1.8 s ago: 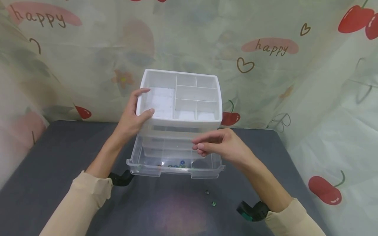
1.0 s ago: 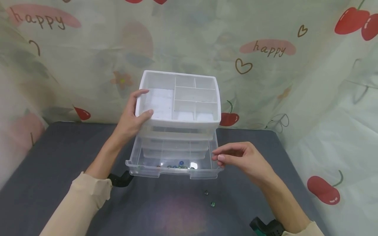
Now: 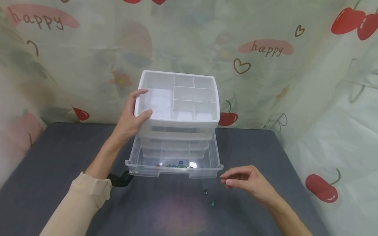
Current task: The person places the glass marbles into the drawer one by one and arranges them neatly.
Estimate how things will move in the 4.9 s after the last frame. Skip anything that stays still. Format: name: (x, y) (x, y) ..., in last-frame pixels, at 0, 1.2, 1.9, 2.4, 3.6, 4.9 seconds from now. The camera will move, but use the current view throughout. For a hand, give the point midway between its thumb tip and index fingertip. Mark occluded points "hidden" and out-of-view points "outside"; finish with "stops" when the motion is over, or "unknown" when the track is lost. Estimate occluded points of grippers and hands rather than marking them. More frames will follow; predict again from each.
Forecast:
green glass marble: (213, 204) (213, 204) (211, 203) (211, 202) (219, 186) (226, 152)
right hand: (224, 177) (212, 196) (210, 199) (209, 198) (217, 183) (224, 151)

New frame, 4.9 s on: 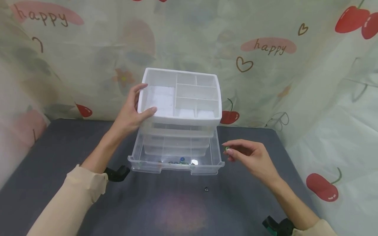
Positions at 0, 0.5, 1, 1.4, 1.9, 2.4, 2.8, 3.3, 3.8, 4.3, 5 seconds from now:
green glass marble: (227, 149) (214, 142) (195, 139) (182, 138) (169, 140) (166, 147) (166, 148) (164, 147) (180, 160) stops
right hand: (225, 149) (213, 143) (195, 139) (182, 140) (169, 140) (167, 146) (167, 146) (166, 146) (168, 145) (179, 144) (202, 158)

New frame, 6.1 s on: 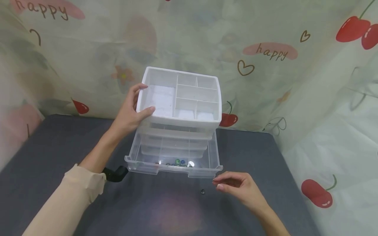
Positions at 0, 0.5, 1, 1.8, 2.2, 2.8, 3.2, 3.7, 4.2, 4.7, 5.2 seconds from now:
dark glass marble: (203, 191) (203, 191) (203, 191) (204, 190) (209, 186) (217, 177) (224, 169) (227, 158) (227, 150) (218, 141) (200, 137)
right hand: (216, 181) (209, 184) (205, 186) (202, 188) (208, 183) (216, 175) (221, 167) (225, 158) (226, 150) (217, 142) (199, 138)

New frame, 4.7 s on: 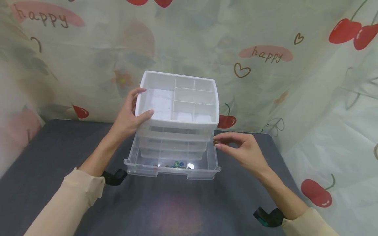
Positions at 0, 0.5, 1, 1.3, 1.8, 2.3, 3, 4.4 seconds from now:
dark glass marble: (216, 142) (198, 139) (179, 138) (171, 138) (157, 145) (155, 152) (145, 164) hidden
right hand: (215, 143) (197, 139) (180, 139) (171, 139) (158, 145) (156, 151) (156, 152) (169, 160)

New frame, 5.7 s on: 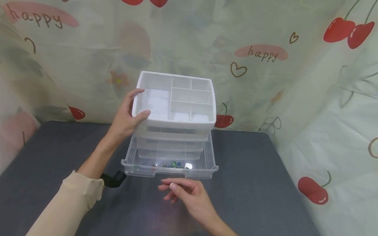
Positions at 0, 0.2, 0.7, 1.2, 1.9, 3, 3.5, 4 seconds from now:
clear plastic drawer: (170, 157) (170, 157) (170, 157) (171, 155) (172, 147) (173, 139) (172, 136) (173, 134)
right hand: (167, 181) (168, 177) (168, 174) (168, 170) (169, 160) (171, 146) (171, 140) (170, 136)

